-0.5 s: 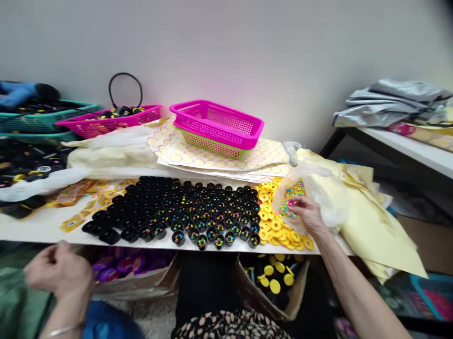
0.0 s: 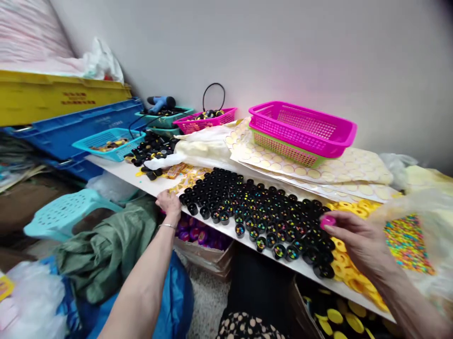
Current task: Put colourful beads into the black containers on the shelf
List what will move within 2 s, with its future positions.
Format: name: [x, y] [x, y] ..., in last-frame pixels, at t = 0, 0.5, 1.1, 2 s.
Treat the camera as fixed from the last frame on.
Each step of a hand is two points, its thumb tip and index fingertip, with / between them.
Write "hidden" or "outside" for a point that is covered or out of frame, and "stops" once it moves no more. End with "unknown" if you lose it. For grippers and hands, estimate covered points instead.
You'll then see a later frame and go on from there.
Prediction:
small pink scoop: [328, 221] [247, 192] [246, 192] [422, 241]
right hand: [327, 227]/[328, 217] [246, 194]/[243, 195] [245, 192]/[242, 196] [411, 240]/[407, 236]

